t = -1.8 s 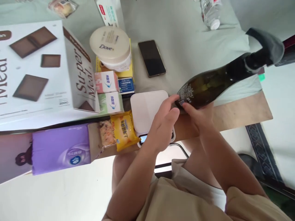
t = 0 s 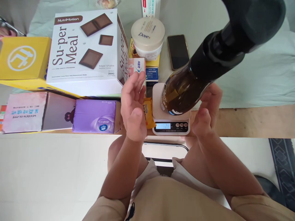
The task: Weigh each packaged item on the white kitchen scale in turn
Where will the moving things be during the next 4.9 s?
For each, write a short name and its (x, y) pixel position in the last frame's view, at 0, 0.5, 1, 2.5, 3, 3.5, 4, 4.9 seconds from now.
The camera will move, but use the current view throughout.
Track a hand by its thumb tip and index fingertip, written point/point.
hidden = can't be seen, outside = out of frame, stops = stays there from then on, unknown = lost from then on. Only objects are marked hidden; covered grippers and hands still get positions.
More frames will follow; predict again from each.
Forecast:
dark green pump bottle: (191, 80) (191, 80) (271, 82) hidden outside outside stops
white Super Meal box: (85, 49) (85, 49) (85, 49) (85, 49) (85, 49) (85, 49) (85, 49) (92, 57)
left hand: (142, 105)/(143, 75) (146, 117)/(151, 79) unknown

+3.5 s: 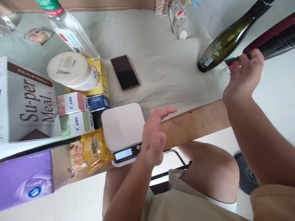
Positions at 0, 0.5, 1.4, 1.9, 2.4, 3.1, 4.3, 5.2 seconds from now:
white Super Meal box: (23, 101) (23, 101) (24, 109) (90, 106) (127, 124) (127, 124) (189, 107) (223, 111)
left hand: (161, 138)/(177, 112) (35, 174)/(80, 138) unknown
right hand: (241, 62)/(238, 50) (88, 132)/(93, 114) (33, 159)/outside (121, 181)/(103, 151) (161, 162)/(155, 126) (165, 149)/(158, 123) (216, 123)/(209, 102) unknown

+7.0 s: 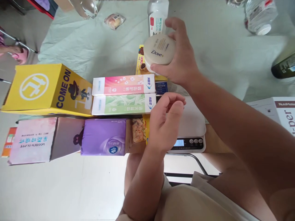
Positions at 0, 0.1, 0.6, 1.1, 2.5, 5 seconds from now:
cream Dove jar: (159, 53) (165, 51) (200, 82) (198, 107) (197, 112) hidden
left hand: (181, 101)/(185, 103) (181, 102)/(186, 103) (193, 100)/(183, 92) (208, 109)/(191, 91) (205, 124)/(191, 90) (268, 140)/(262, 115)
right hand: (156, 68)/(161, 28) (162, 67)/(169, 23) (193, 105)/(217, 59) (194, 125)/(223, 95) (209, 130)/(215, 89) outside

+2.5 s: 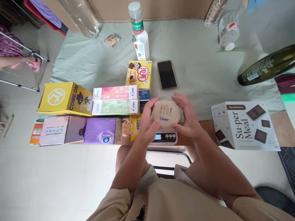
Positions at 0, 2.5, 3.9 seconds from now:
green toothpaste box: (115, 107) (115, 107) (140, 106)
left hand: (159, 122)/(157, 99) (181, 130)/(181, 116) (114, 121)/(113, 112)
right hand: (170, 127)/(174, 98) (234, 127)/(216, 111) (160, 111)/(163, 96)

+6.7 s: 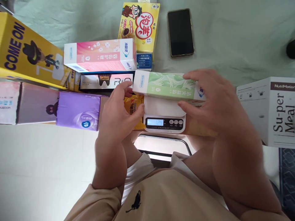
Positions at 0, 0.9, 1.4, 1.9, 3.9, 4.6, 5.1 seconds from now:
green toothpaste box: (170, 85) (225, 104) (245, 105) (251, 102) (239, 108) stops
pink toothpaste box: (100, 55) (100, 55) (100, 55) (100, 55) (134, 59) (170, 83) (171, 84)
left hand: (139, 106)/(134, 85) (238, 122)/(227, 101) (237, 118)/(234, 104) (241, 112)/(239, 105) (40, 41)/(80, 52) (128, 94)/(128, 79) (137, 109)/(133, 81)
right hand: (182, 101)/(180, 80) (223, 131)/(229, 111) (204, 146)/(209, 121) (206, 140)/(216, 116) (155, 85)/(154, 64) (192, 108)/(199, 82) (186, 107)/(194, 85)

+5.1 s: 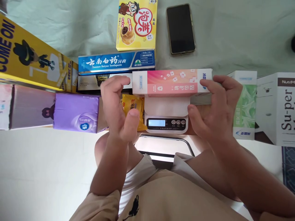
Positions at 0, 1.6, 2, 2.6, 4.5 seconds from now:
pink toothpaste box: (172, 82) (172, 83) (173, 79) (235, 89) hidden
left hand: (137, 111)/(132, 80) (141, 104)/(130, 79) (157, 103)/(139, 77) (235, 116)/(218, 78) unknown
right hand: (189, 106)/(198, 83) (186, 106)/(197, 81) (196, 115)/(215, 83) (222, 147)/(248, 125) (219, 159)/(231, 132)

